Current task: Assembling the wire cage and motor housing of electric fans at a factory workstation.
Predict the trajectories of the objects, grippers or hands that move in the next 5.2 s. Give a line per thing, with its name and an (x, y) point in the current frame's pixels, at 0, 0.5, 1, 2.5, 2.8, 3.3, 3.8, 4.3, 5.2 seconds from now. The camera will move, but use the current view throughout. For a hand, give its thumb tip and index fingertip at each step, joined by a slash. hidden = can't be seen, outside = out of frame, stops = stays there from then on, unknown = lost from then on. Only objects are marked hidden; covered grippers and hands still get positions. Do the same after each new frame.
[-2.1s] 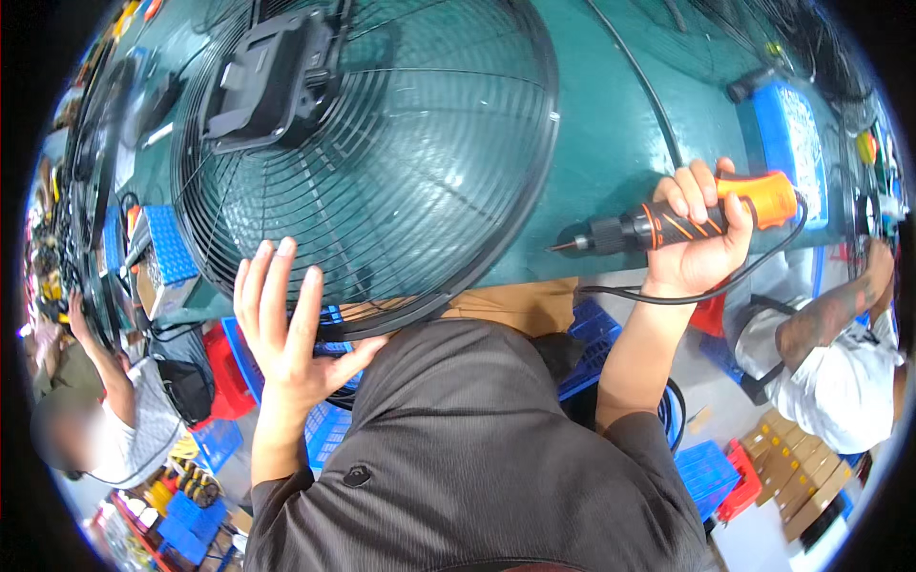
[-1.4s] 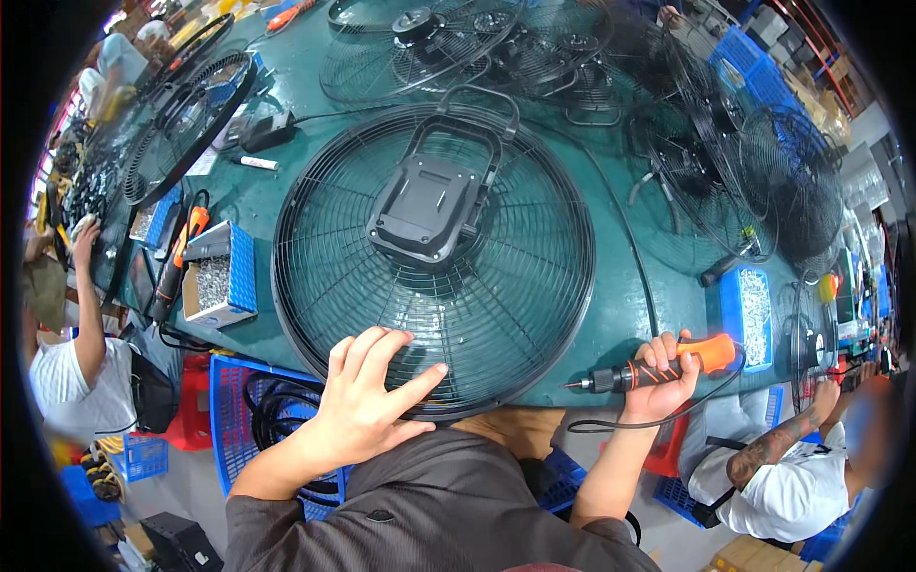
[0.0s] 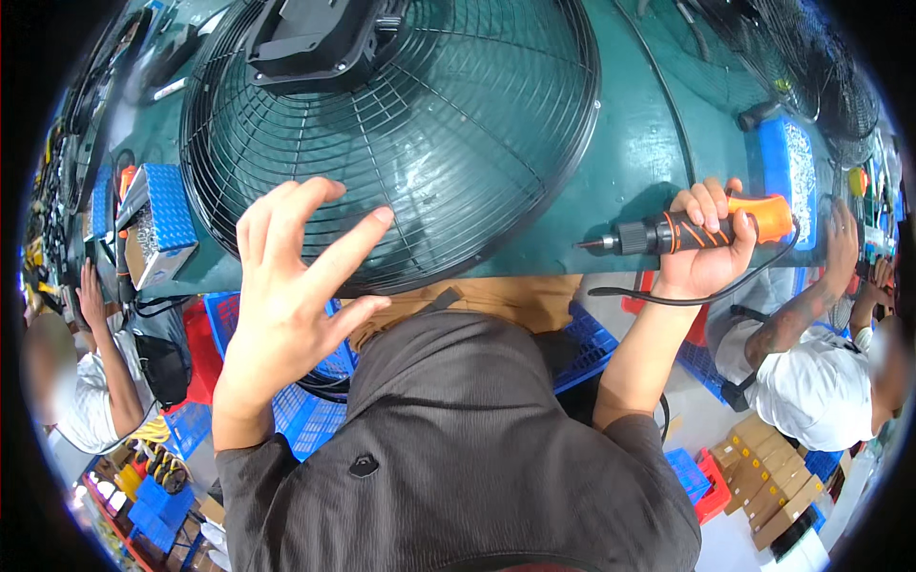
black wire fan cage with motor housing: (386, 100) (386, 100) (386, 100) (386, 100) (386, 100) (386, 100) (386, 100) (386, 100) (398, 145)
orange and black electric screwdriver: (694, 230) (704, 225) (702, 224) (694, 468) (676, 506) (525, 463) (513, 411) (388, 345) (399, 323)
small silver screw: hidden hidden hidden (470, 349) (489, 330) (478, 272) (450, 254) (356, 247) hidden
left hand: (365, 304)/(375, 217) (130, 227)/(125, 217) (162, 237)/(162, 229) (458, 358)/(493, 354) (474, 331)/(499, 332) (479, 285)/(520, 285) (459, 304)/(513, 265) (459, 323)/(508, 295) (361, 307)/(343, 240)
right hand: (747, 221)/(741, 182) (744, 219)/(738, 181) (734, 212)/(733, 181) (729, 514)/(795, 427) (680, 561)/(760, 498) (470, 532)/(540, 561) (472, 524)/(563, 519) (359, 462)/(357, 341) (421, 441)/(302, 377)

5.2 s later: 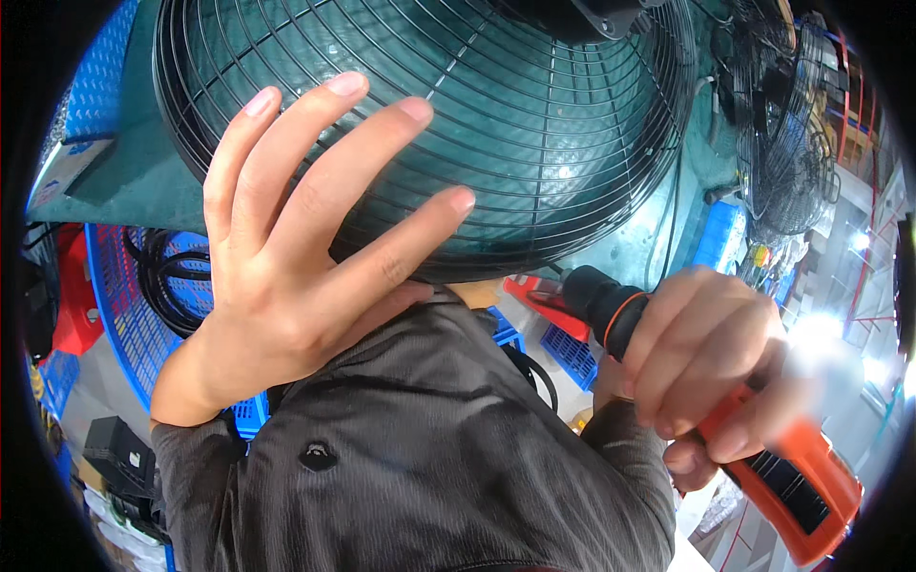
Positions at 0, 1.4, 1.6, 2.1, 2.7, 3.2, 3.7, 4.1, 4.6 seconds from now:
black wire fan cage with motor housing: (444, 86) (520, 15) stops
orange and black electric screwdriver: (701, 386) (697, 371) (701, 389) (695, 397) (729, 458) (710, 482) (669, 458) (633, 466) (654, 450)
small silver screw: hidden hidden hidden hidden hidden (495, 265) (516, 263) (498, 286) (472, 260)
right hand: (652, 465)/(739, 450) (689, 378)/(737, 358) (675, 369)/(723, 360) (669, 360)/(717, 356) (733, 484)/(768, 440) (711, 509)/(763, 474) (696, 499)/(752, 472) (625, 527)/(690, 503) (648, 535)/(741, 489)

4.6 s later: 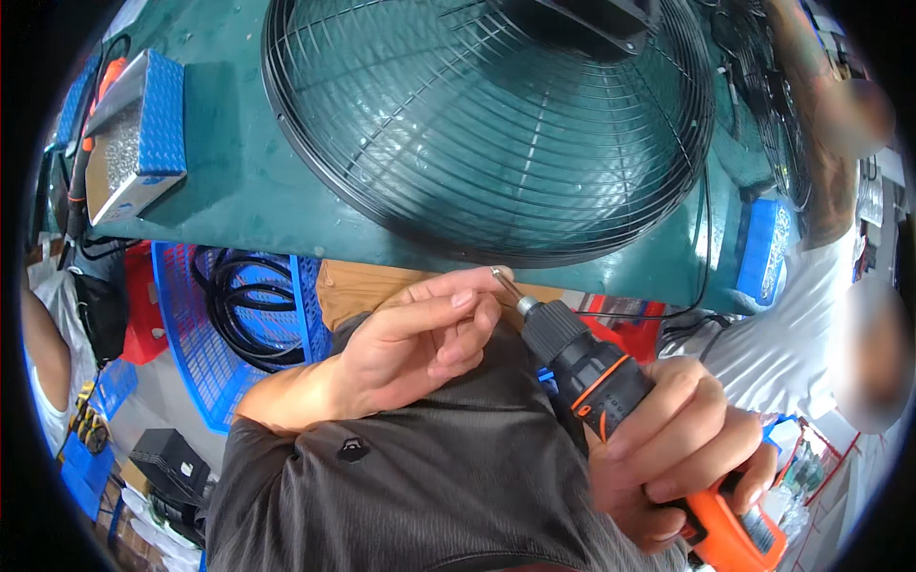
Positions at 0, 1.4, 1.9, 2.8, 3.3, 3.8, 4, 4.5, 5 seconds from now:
black wire fan cage with motor housing: (494, 86) (482, 42) (490, 75) (495, 91) (488, 35) (517, 56) (545, 78) (536, 73) (536, 73)
orange and black electric screwdriver: (651, 436) (600, 476) (509, 405) (533, 333) (756, 353) (761, 330) (743, 322) (744, 363) (740, 375)
small silver screw: (497, 272) hidden (387, 231) (400, 217) (524, 240) (600, 258) (620, 263) stops
left hand: (465, 289)/(509, 279) (390, 250)/(418, 149) (390, 234)/(405, 152) (386, 226)/(403, 162) (370, 225)/(391, 133) (470, 278)/(498, 196) (538, 278)/(589, 206) (109, 150)/(108, 142) (131, 157)/(124, 156)
right hand: (645, 536)/(753, 485) (527, 488)/(706, 435) (471, 508)/(596, 525) (474, 466)/(468, 492) (763, 429)/(845, 369) (780, 326)/(777, 293) (762, 314)/(776, 289) (722, 352)/(780, 344) (731, 357)/(779, 340)

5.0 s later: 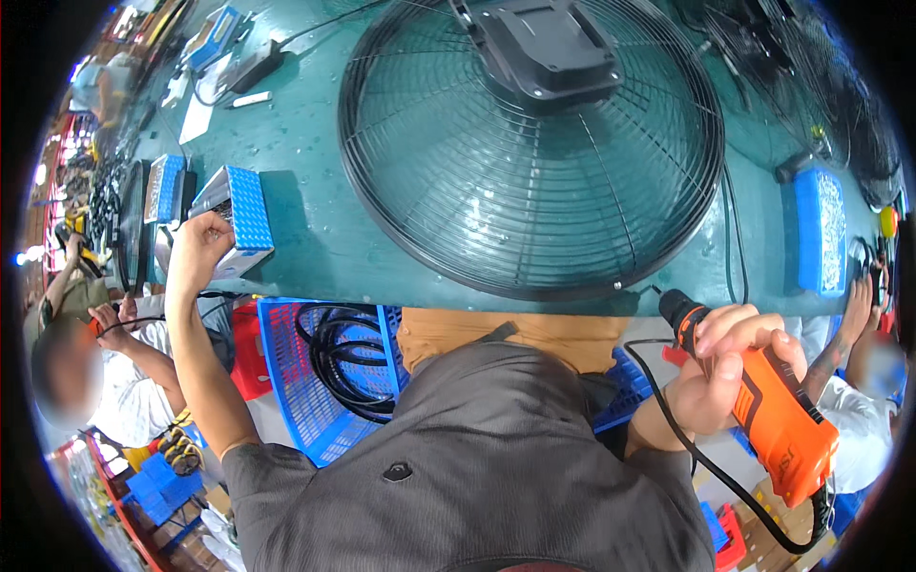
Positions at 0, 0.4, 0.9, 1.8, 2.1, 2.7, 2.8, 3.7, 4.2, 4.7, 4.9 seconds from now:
black wire fan cage with motor housing: (532, 129) (532, 129) (532, 129) (532, 129) (532, 129) (532, 129) (532, 129) (532, 129) (532, 129) (532, 129) (500, 180)
orange and black electric screwdriver: (744, 383) (765, 339) (736, 282) (760, 152) (740, 409) (635, 468) (637, 466) (620, 468) (570, 437) (489, 382) (484, 369)
small silver screw: hidden hidden hidden hidden hidden (548, 354) (549, 353) (550, 329) (535, 305) hidden hidden
left hand: (230, 237)/(225, 236) (201, 229)/(203, 225) (356, 80)/(359, 85) (345, 320)/(345, 313) (444, 360)/(458, 357) (537, 327)/(551, 358) (540, 328)/(553, 358) (548, 330)/(573, 344) (533, 330)/(576, 328) (474, 376)/(474, 340) (458, 320)/(458, 269)
right hand: (728, 363)/(794, 331) (781, 333)/(812, 278) (727, 260)/(728, 231) (754, 124)/(748, 104) (792, 444)/(837, 351) (629, 562)/(718, 529) (629, 559)/(717, 525) (582, 550)/(662, 547) (519, 512)/(599, 522) (457, 446)/(481, 397) (466, 433)/(468, 362)

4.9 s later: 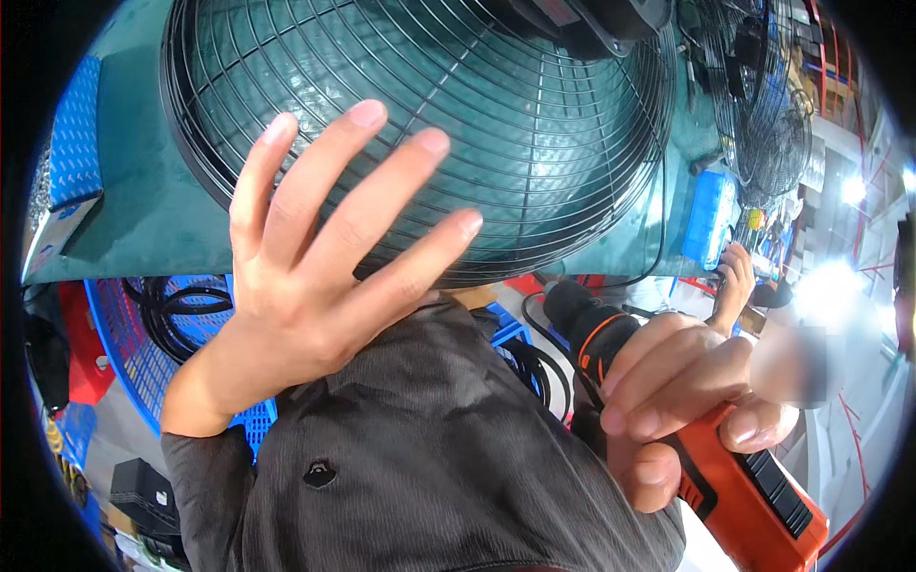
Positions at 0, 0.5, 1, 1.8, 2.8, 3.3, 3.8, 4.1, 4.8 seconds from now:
black wire fan cage with motor housing: (437, 93) (436, 97) (436, 90) (481, 44) (480, 36) stops
orange and black electric screwdriver: (680, 408) (674, 397) (692, 407) (713, 328) (713, 343) (730, 365) (704, 412) (693, 412) (684, 409)
small silver screw: hidden hidden hidden hidden hidden hidden (430, 290) (434, 301) (458, 305)
left hand: (419, 289)/(449, 221) (418, 286)/(451, 233) (389, 285)/(436, 211) (487, 236)/(548, 145) unknown
right hand: (634, 470)/(762, 421) (614, 464)/(734, 420) (654, 460)/(714, 449) (726, 330)/(757, 289) (681, 303)/(732, 296) (709, 364)/(744, 332) (739, 455)/(771, 411) (726, 458)/(765, 413) (701, 465)/(752, 426)

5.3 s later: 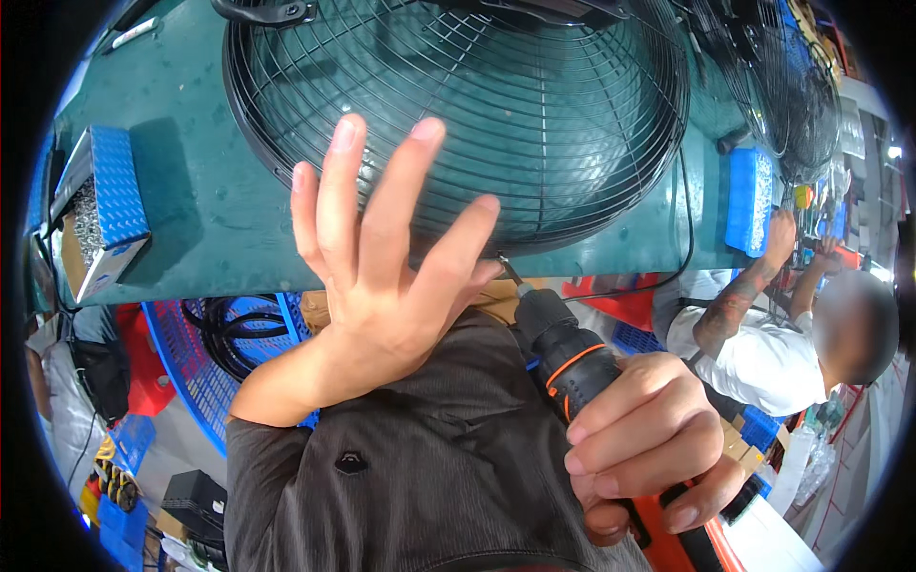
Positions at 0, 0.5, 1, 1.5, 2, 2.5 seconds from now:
black wire fan cage with motor housing: (461, 83) (461, 94) (452, 93) (436, 80) (465, 50) (429, 67)
orange and black electric screwdriver: (623, 429) (587, 391) (571, 361) (740, 303) (680, 266) (728, 129)
left hand: (497, 258)/(475, 199) (479, 249)/(479, 193) (476, 220)/(482, 202) (295, 135)/(231, 53) (255, 11)/outside (133, 303)/(97, 271)
right hand: (578, 526)/(681, 518) (530, 496)/(691, 470) (521, 472)/(593, 465) (774, 313)/(798, 244) (675, 261)/(670, 216) (745, 92)/(730, 68)

